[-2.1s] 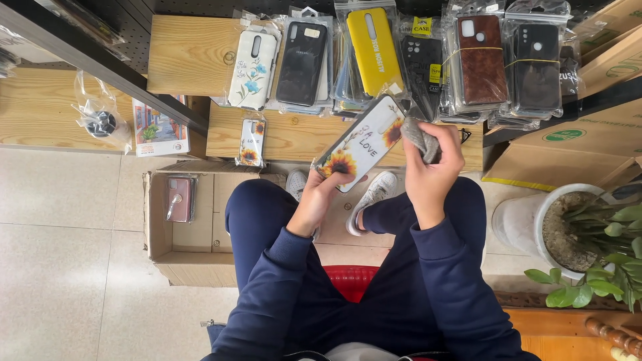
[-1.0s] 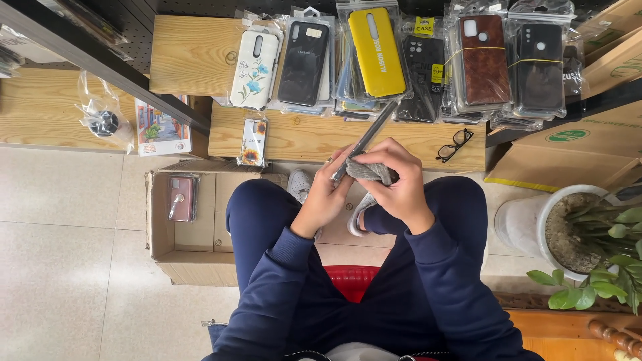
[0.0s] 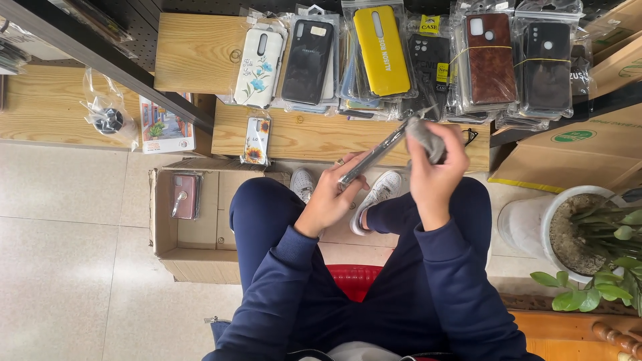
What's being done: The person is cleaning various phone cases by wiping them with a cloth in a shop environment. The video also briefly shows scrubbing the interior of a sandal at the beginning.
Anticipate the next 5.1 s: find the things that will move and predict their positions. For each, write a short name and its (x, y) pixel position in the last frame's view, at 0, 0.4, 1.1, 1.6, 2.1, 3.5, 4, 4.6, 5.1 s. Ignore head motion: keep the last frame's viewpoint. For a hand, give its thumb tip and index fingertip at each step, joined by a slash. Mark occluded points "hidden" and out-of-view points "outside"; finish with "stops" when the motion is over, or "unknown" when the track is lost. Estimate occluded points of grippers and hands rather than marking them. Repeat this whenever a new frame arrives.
white sunflower phone case in plastic sleeve: (377, 152) (374, 149) (353, 136) (353, 135) (353, 139) (378, 156) (377, 140) (351, 130) (353, 131)
gray cleaning cloth: (426, 140) (390, 158) (407, 147) (401, 148) (408, 146) (432, 145) (418, 149) (382, 165) (385, 165)
left hand: (362, 180)/(378, 151) (362, 180)/(370, 180) (338, 173)/(338, 159) (339, 169)/(339, 151) (342, 167)/(340, 139) (361, 179)/(381, 151) (365, 178)/(368, 142) (346, 149)/(343, 132) (345, 146)/(345, 128)
right hand: (411, 135)/(422, 126) (376, 151)/(380, 144) (392, 138)/(398, 131) (387, 144)/(391, 135) (392, 140)/(397, 133) (420, 131)/(426, 128) (404, 138)/(411, 134) (372, 160)/(369, 153) (368, 165)/(367, 153)

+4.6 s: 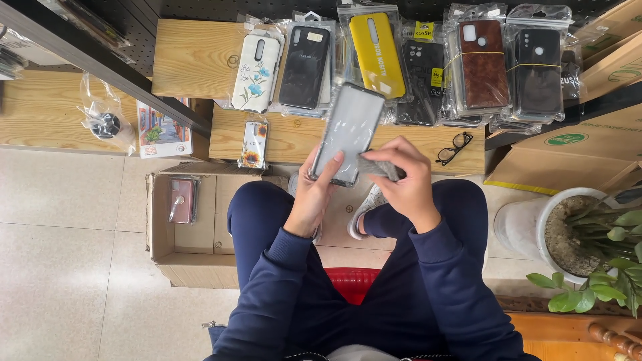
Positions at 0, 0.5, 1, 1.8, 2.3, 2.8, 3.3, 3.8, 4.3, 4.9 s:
white sunflower phone case in plastic sleeve: (348, 133) (350, 135) (369, 148) (376, 161) (373, 154) (372, 154) (376, 161) (373, 153) (360, 140) (350, 137)
gray cleaning cloth: (379, 167) (382, 168) (425, 141) (414, 146) (385, 162) (388, 160) (411, 146) (388, 162) (371, 170) (368, 173)
left hand: (343, 152)/(340, 135) (342, 149)/(342, 131) (361, 166)/(365, 144) (371, 180)/(377, 151) (368, 175)/(372, 142) (356, 171)/(364, 144) (353, 163)/(374, 144) (344, 158)/(364, 140) (324, 151)/(345, 129) (313, 148)/(333, 127)
right hand: (369, 163)/(366, 155) (365, 167)/(364, 156) (414, 134)/(421, 127) (405, 137)/(409, 131) (370, 156)/(374, 149) (373, 157)/(379, 145) (402, 139)/(406, 130) (382, 161)/(375, 144) (361, 167)/(357, 158) (359, 169)/(353, 161)

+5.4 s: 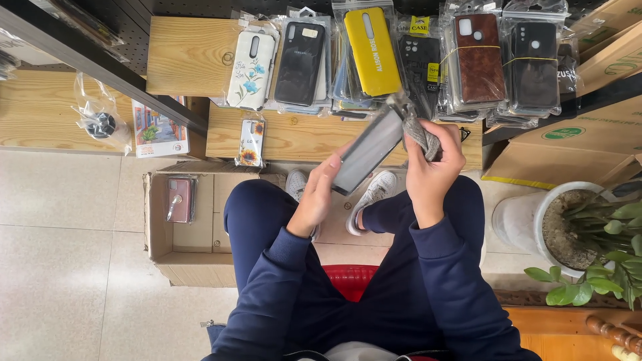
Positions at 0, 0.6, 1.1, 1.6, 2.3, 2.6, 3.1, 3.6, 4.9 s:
white sunflower phone case in plastic sleeve: (368, 149) (373, 153) (372, 153) (373, 157) (347, 136) (352, 136) (364, 144) (375, 154) (357, 140)
gray cleaning cloth: (422, 137) (396, 153) (412, 143) (421, 139) (382, 156) (390, 154) (404, 145) (403, 146) (386, 154)
left hand: (337, 158)/(358, 140) (348, 162)/(367, 140) (362, 172)/(373, 145) (354, 170)/(371, 149) (301, 142)/(334, 131) (307, 142)/(334, 131) (330, 148)/(352, 133) (350, 156)/(370, 138) (353, 163)/(337, 126)
right hand: (410, 129)/(418, 120) (383, 146)/(385, 140) (400, 133)/(405, 127) (410, 131)/(418, 125) (369, 149)/(370, 142) (376, 148)/(377, 142) (394, 141)/(397, 132) (391, 139)/(395, 131) (373, 147)/(374, 140)

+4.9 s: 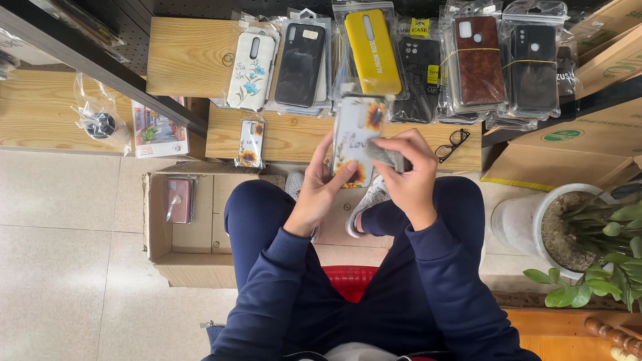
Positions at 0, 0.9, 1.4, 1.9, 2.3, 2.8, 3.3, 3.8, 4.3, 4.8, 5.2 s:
white sunflower phone case in plastic sleeve: (357, 141) (363, 150) (367, 152) (372, 156) (374, 161) (372, 162) (373, 162) (354, 146) (333, 139) (329, 139) (337, 138)
gray cleaning cloth: (385, 155) (388, 152) (397, 147) (401, 143) (404, 141) (403, 142) (404, 142) (383, 150) (372, 161) (367, 166) (354, 177)
left hand: (353, 165)/(336, 127) (362, 173)/(354, 134) (364, 177)/(355, 138) (368, 181)/(363, 138) (371, 185)/(367, 142) (366, 184)/(365, 145) (366, 184)/(365, 144) (351, 167)/(343, 129) (326, 160)/(312, 125) (307, 150)/(312, 133) (315, 144)/(327, 127)
right hand: (372, 149)/(374, 141) (379, 146)/(380, 137) (390, 143)/(388, 133) (392, 136)/(393, 128) (400, 137)/(400, 127) (396, 136)/(398, 127) (397, 134)/(400, 125) (379, 147)/(375, 137) (362, 158)/(359, 149) (362, 168)/(353, 157) (352, 177)/(340, 171)

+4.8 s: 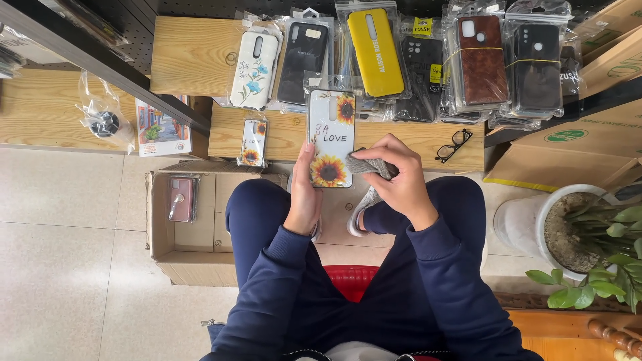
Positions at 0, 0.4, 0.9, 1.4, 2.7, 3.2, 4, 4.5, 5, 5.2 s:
white sunflower phone case in plastic sleeve: (331, 138) (339, 137) (353, 143) (370, 160) (351, 150) (332, 142) (367, 151) (344, 144) (338, 137) (340, 138)
gray cleaning cloth: (369, 165) (356, 176) (357, 174) (413, 140) (395, 151) (373, 164) (381, 158) (351, 185) (357, 176) (375, 159)
left hand: (310, 149)/(315, 132) (318, 142)/(329, 126) (324, 140)/(353, 130) (342, 158)/(378, 156) (331, 156)/(339, 136) (316, 150)/(319, 131) (361, 169)/(368, 148) (308, 145)/(350, 129) (327, 167)/(325, 133) (333, 165)/(334, 131)
right hand: (364, 167)/(355, 156) (354, 176)/(342, 169) (352, 169)/(344, 162) (403, 135)/(407, 125) (385, 147)/(384, 137) (362, 165)/(360, 151) (370, 154)/(371, 144) (349, 185)/(335, 180) (353, 173)/(340, 165) (368, 158)/(361, 147)

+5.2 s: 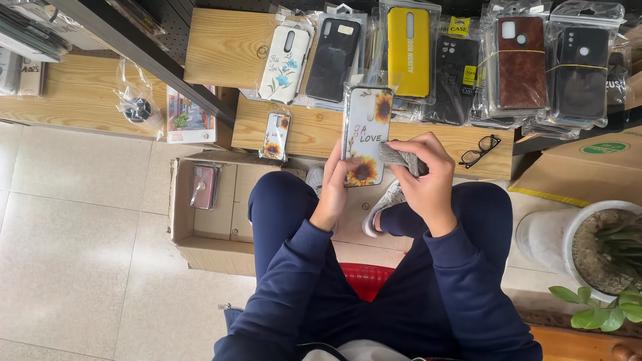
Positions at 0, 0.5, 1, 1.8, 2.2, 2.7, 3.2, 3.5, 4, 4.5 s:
white sunflower phone case in plastic sleeve: (367, 135) (380, 149) (372, 146) (374, 141) (386, 151) (387, 158) (303, 118) (200, 117) (264, 130) (266, 120)
gray cleaning cloth: (402, 157) (426, 150) (418, 152) (398, 171) (406, 158) (400, 162) (419, 152) (426, 152) (423, 167) (422, 169)
left hand: (357, 162)/(361, 128) (361, 167)/(372, 138) (351, 164)/(363, 141) (371, 158)/(360, 127) (373, 162)/(388, 137) (369, 166)/(375, 152) (279, 139)/(310, 124) (193, 128)/(180, 116) (277, 149)/(263, 139) (277, 140)/(264, 130)
right hand: (394, 157)/(389, 145) (413, 143)/(417, 136) (403, 149)/(408, 140) (384, 172)/(388, 160) (397, 154)/(395, 142) (390, 159)/(389, 151) (406, 145)/(411, 139) (412, 144)/(418, 139) (407, 157)/(416, 151) (407, 160)/(414, 153)

